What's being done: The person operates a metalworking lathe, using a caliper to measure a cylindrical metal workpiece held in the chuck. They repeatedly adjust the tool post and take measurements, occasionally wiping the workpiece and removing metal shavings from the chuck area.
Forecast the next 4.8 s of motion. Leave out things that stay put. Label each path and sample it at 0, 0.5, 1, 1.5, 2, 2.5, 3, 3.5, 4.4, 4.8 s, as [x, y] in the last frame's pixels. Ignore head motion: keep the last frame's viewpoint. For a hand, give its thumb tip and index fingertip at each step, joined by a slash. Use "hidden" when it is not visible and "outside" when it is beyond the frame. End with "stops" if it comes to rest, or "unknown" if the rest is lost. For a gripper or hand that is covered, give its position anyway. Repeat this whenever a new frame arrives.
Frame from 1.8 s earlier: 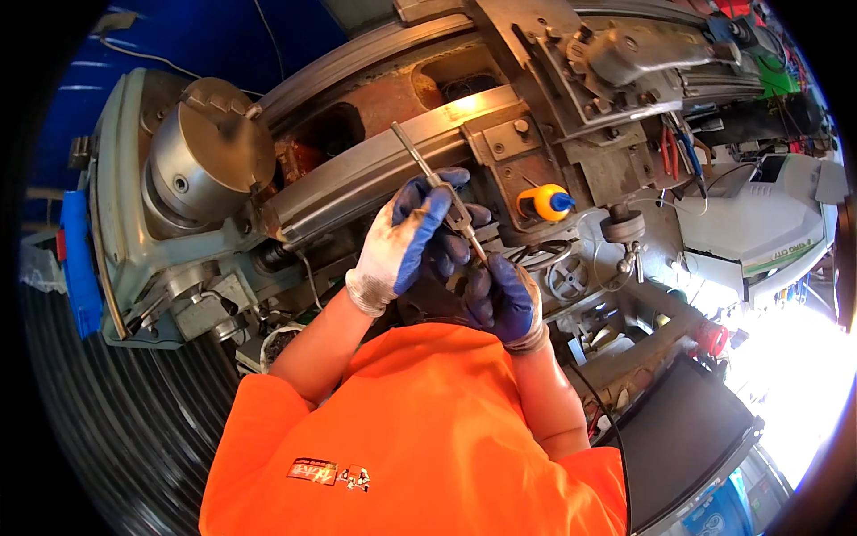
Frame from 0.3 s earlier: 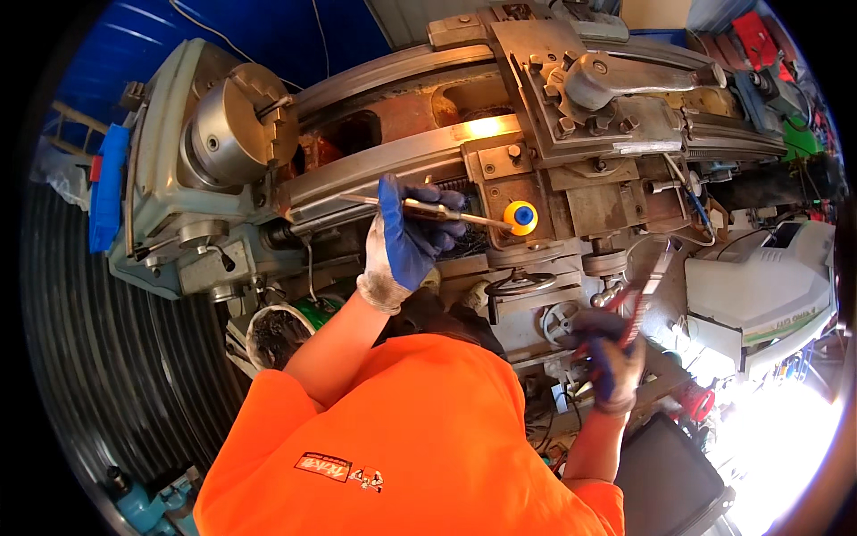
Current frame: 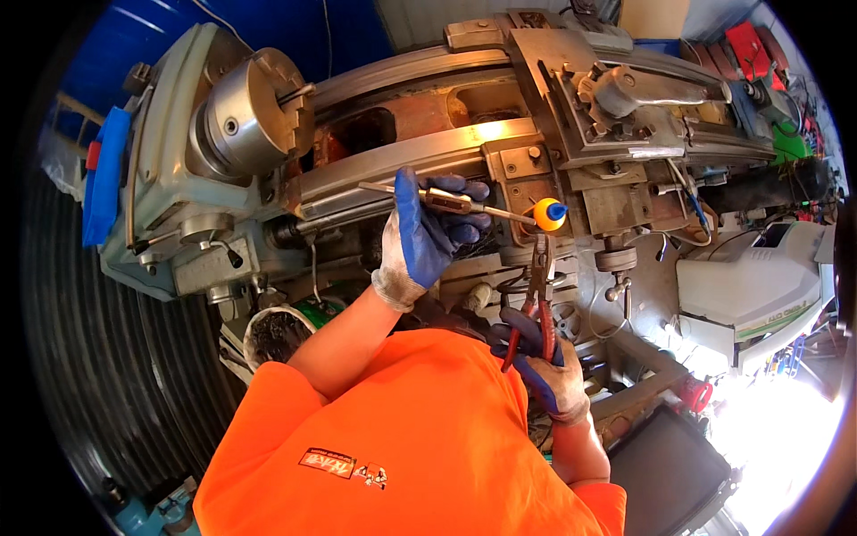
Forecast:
steel tap wrench: [449, 202] [403, 232] [399, 220] [376, 195] [425, 232] [470, 238] [499, 186] [521, 201] [435, 225] [440, 239]
red-handled pliers: [536, 297] [477, 298] [465, 286] [639, 268] [656, 196] [649, 194] stops
small threading tap: [446, 186] [409, 200] hidden hidden hidden [492, 239] hidden hidden hidden hidden
left hand: [398, 174]/[460, 184] [394, 212]/[423, 217] [377, 198]/[408, 202] [349, 180]/[376, 178] [414, 204]/[431, 213] [479, 218]/[515, 226] [506, 205]/[507, 194] [520, 211]/[521, 198] [426, 165]/[476, 210] [436, 174]/[488, 220]
right hand: [523, 360]/[513, 319] [465, 352]/[458, 324] [447, 333]/[437, 303] [612, 285]/[613, 280] [646, 211]/[662, 193] [514, 249]/[506, 243] [586, 229]/[583, 228] [559, 228]/[564, 217] [511, 240]/[511, 219] [487, 283]/[477, 233]

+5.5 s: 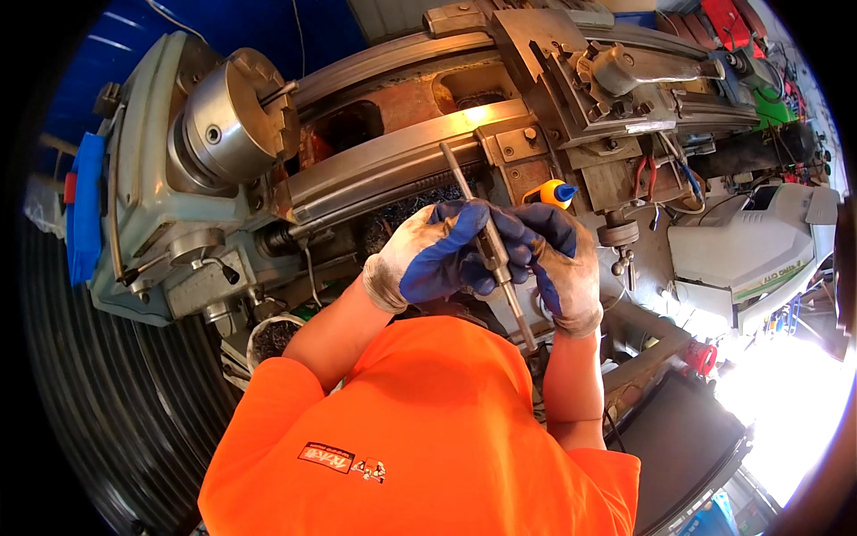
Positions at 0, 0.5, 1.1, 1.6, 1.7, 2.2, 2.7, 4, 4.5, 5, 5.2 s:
steel tap wrench: [490, 247] [482, 216] [454, 207] [414, 180] [412, 173] [370, 176] [392, 151] [310, 164] [404, 221] [386, 164] [360, 132]
red-handled pliers: [645, 172] [645, 172] [645, 172] [645, 172] [645, 172] [673, 180] [566, 227] [597, 238] [652, 179] [637, 174] [637, 174]
left hand: [474, 202]/[510, 226] [457, 181]/[493, 192] [438, 195]/[470, 189] [385, 153]/[407, 155] [377, 138]/[393, 151] [325, 132]/[345, 190] [337, 101]/[356, 157] [264, 134]/[286, 178] [386, 209]/[400, 196] [386, 177]/[386, 155] [367, 152]/[363, 127]
right hand: [524, 229]/[516, 213] [537, 286]/[547, 262] [523, 260]/[507, 286] [677, 194]/[668, 187] [664, 177]/[669, 185] [696, 191]/[690, 186] [529, 274]/[523, 232] [578, 252]/[569, 236] [645, 187]/[647, 187] [416, 164]/[413, 126] [367, 151]/[361, 118]

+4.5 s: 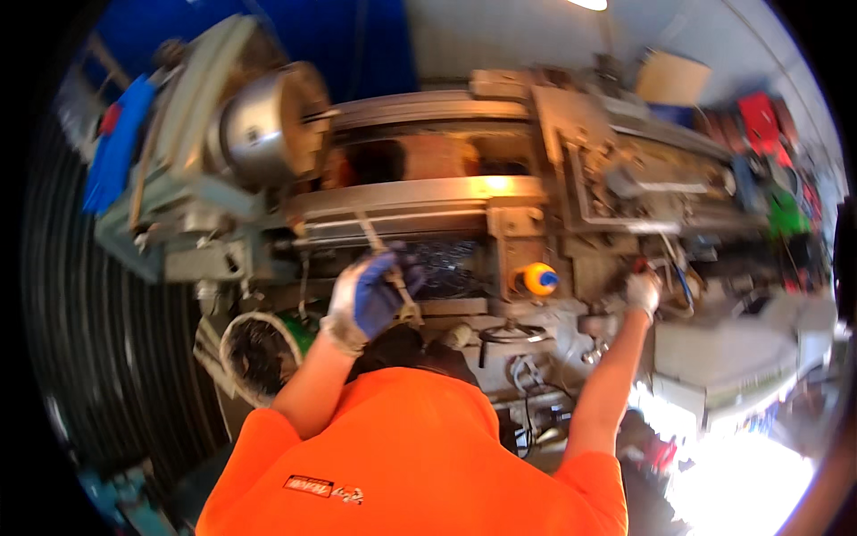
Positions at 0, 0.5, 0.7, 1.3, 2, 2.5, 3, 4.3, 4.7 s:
steel tap wrench: [392, 272] [388, 217] [372, 181] [365, 117] [360, 117] [362, 127] [372, 128] [366, 119] [379, 132]
red-handled pliers: [640, 268] [620, 264] [620, 264] [620, 264] hidden hidden hidden hidden hidden
small threading tap: hidden hidden hidden [346, 124] [344, 125] [347, 126] [351, 131] [349, 126] [362, 134]
left hand: [379, 258]/[393, 249] [385, 228]/[390, 208] [374, 201]/[376, 177] [281, 81]/[273, 73] stops
right hand: [631, 275]/[634, 275] [414, 224]/[419, 189] [374, 200]/[376, 168] [366, 131]/[358, 111] [358, 125]/[354, 108] [358, 119]/[352, 105] [376, 141]/[359, 113] [358, 120]/[364, 131] [382, 122]/[382, 112]

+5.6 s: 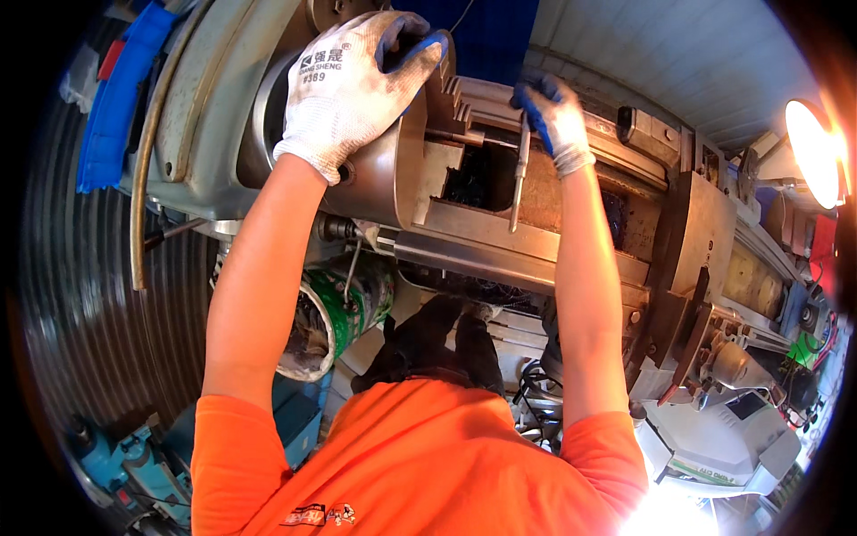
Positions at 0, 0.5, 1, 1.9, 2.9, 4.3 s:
left hand: [449, 51]/[417, 29] [436, 57]/[402, 30] [435, 60]/[403, 36] [438, 52]/[411, 34] [434, 54]/[407, 36] [428, 56]/[403, 35]
right hand: [521, 105]/[522, 90] [515, 137]/[532, 143] [500, 204]/[502, 214] [513, 106]/[520, 112] [506, 184]/[522, 194] [481, 222]/[493, 227]

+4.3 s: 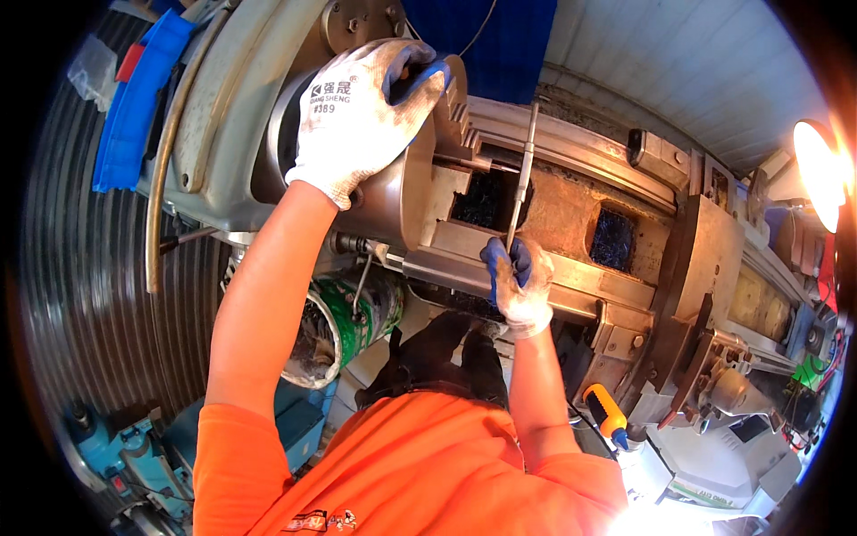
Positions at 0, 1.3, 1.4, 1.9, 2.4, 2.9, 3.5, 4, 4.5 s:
right hand: [490, 245]/[502, 250] [509, 224]/[525, 239] [493, 243]/[528, 222] [503, 190]/[510, 156] [505, 137]/[505, 170] [519, 192]/[512, 185] [508, 177]/[522, 166] [548, 176]/[540, 142] [512, 176]/[521, 162]

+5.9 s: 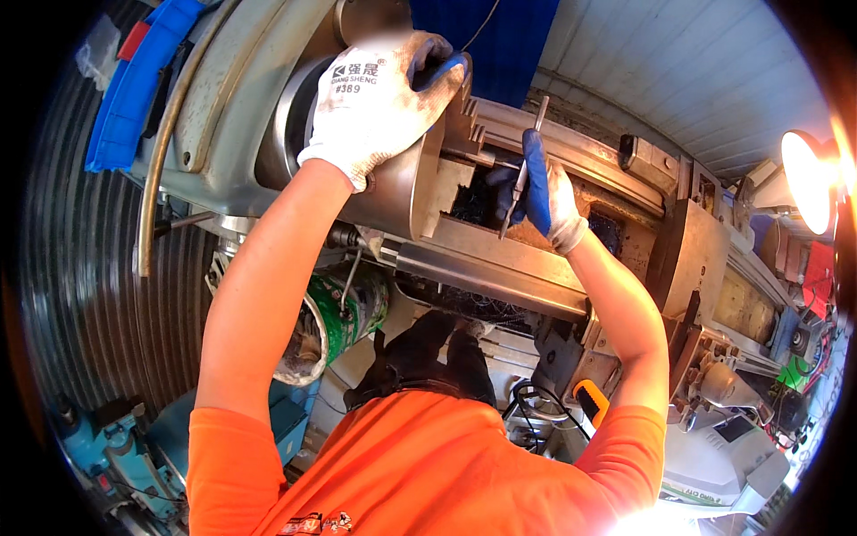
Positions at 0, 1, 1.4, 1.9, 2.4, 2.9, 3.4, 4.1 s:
right hand: [529, 140]/[500, 178] [511, 186]/[511, 157] [551, 140]/[540, 131] [520, 178]/[519, 145] [520, 140]/[516, 159] [510, 182]/[510, 168] [516, 174]/[520, 160] [519, 182]/[516, 141]

